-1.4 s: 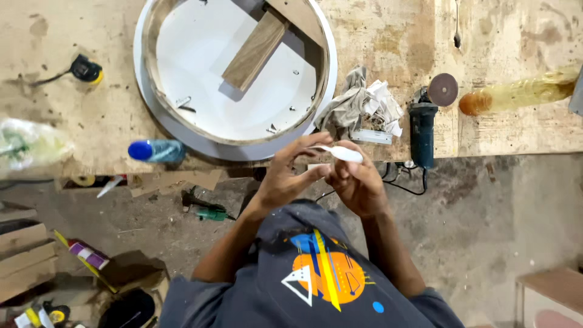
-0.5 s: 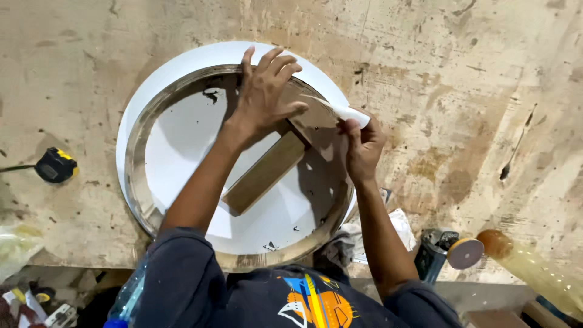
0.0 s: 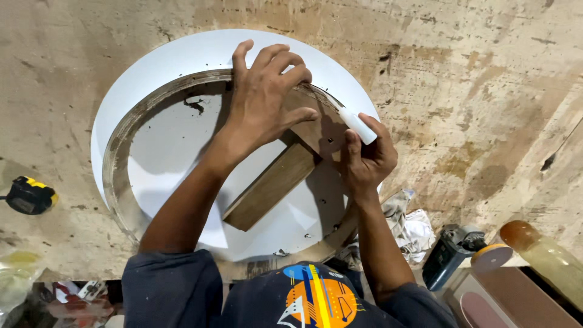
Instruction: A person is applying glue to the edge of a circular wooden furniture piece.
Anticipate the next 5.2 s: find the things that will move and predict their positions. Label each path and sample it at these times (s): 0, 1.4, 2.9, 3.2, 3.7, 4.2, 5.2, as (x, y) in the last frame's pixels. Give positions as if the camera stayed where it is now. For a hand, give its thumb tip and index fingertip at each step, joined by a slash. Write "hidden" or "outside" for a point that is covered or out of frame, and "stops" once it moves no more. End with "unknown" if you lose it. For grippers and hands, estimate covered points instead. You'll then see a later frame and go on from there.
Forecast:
small white glue bottle: (358, 126) (357, 130) (351, 127) (351, 127) (350, 128) (352, 131) (368, 138)
right hand: (352, 134)/(362, 117) (351, 135)/(361, 121) (346, 134)/(357, 120) (346, 135)/(356, 121) (343, 136)/(355, 122) (345, 138)/(358, 124) (362, 144)/(375, 131)

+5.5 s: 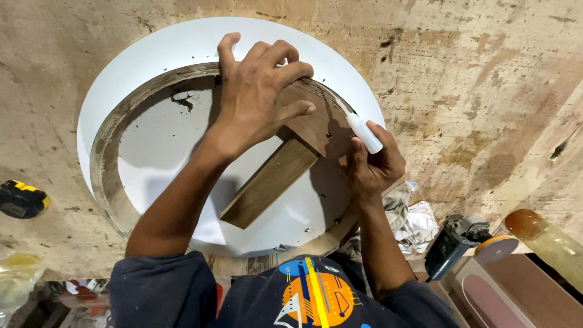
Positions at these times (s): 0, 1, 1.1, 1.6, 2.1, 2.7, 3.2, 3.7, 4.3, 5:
small white glue bottle: (364, 133) (360, 133) (360, 134) (358, 134) (360, 137) (361, 142) (369, 147) (376, 153) (436, 102) (429, 71)
right hand: (358, 141)/(371, 125) (354, 141)/(368, 127) (354, 142)/(368, 127) (352, 141)/(365, 127) (355, 142)/(367, 131) (354, 147)/(367, 136) (360, 151)/(374, 142) (366, 159)/(382, 149) (433, 110)/(440, 98) (418, 69)/(427, 62)

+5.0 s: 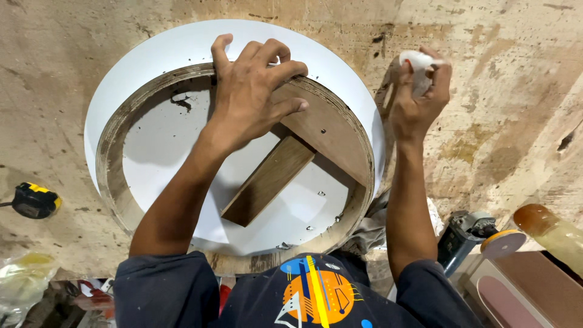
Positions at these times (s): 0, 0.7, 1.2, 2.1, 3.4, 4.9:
right hand: (409, 62)/(418, 54) (337, 115)/(323, 80) (342, 115)/(317, 86) (340, 103)/(318, 84) (349, 103)/(337, 44) (321, 94)/(329, 48)

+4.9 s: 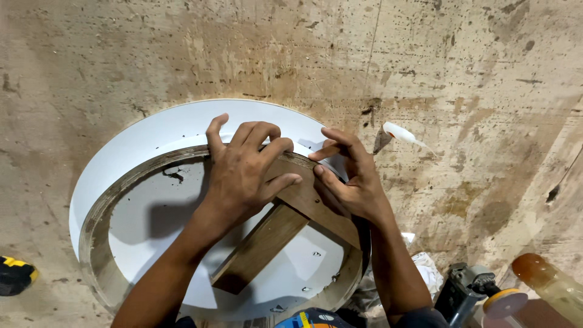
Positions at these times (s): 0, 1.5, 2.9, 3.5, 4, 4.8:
small white glue bottle: (399, 133) (399, 133) (399, 133) (396, 139) (355, 166) (363, 173)
right hand: (317, 170)/(323, 130) (317, 168)/(318, 127) (396, 197)/(437, 192) (388, 143)/(400, 129) (341, 174)/(358, 155) (364, 179)/(364, 167)

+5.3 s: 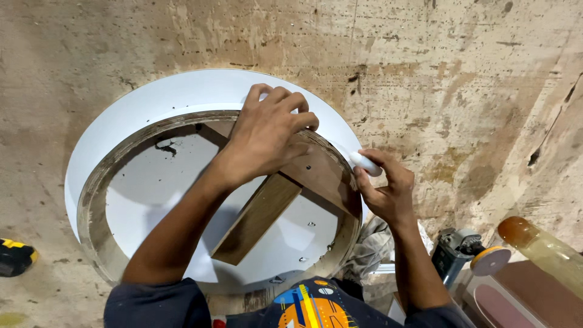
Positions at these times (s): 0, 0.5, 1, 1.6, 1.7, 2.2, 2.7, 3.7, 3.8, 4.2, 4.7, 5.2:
small white glue bottle: (365, 163) (389, 157) (386, 159) (364, 163) (363, 164) (361, 175) (355, 180) (361, 181) (363, 182) stops
left hand: (307, 148)/(312, 129) (327, 142)/(330, 141) (335, 216)/(333, 212) (308, 161)/(310, 132) (309, 161)/(309, 134) (311, 158)/(310, 130) (312, 157)/(312, 128) (313, 158)/(311, 128) (313, 158)/(311, 127) (313, 158)/(311, 126) (311, 157)/(316, 135) (308, 157)/(314, 134)
right hand: (358, 165)/(363, 151) (384, 159)/(389, 149) (378, 161)/(384, 151) (357, 168)/(361, 154) (355, 168)/(361, 155) (354, 176)/(358, 165) (349, 180)/(353, 169) (354, 183)/(360, 171) (356, 183)/(361, 172) (357, 184)/(364, 173) stops

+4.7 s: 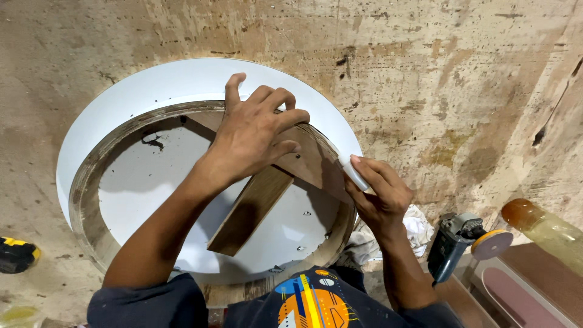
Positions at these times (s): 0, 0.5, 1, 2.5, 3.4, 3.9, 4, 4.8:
small white glue bottle: (353, 171) (352, 172) (353, 174) (347, 104) (339, 98) (368, 101) (384, 107) (392, 122)
left hand: (299, 145)/(303, 123) (297, 146)/(302, 121) (300, 147)/(302, 122) (294, 148)/(315, 104) (292, 145)/(314, 101) (292, 147)/(308, 112) (289, 149)/(303, 117) (298, 134)/(314, 99)
right hand: (349, 174)/(356, 160) (347, 176)/(354, 161) (348, 178)/(356, 164) (348, 109)/(348, 95) (342, 99)/(339, 85) (375, 100)/(371, 88) (392, 109)/(391, 98) (396, 127)/(404, 117)

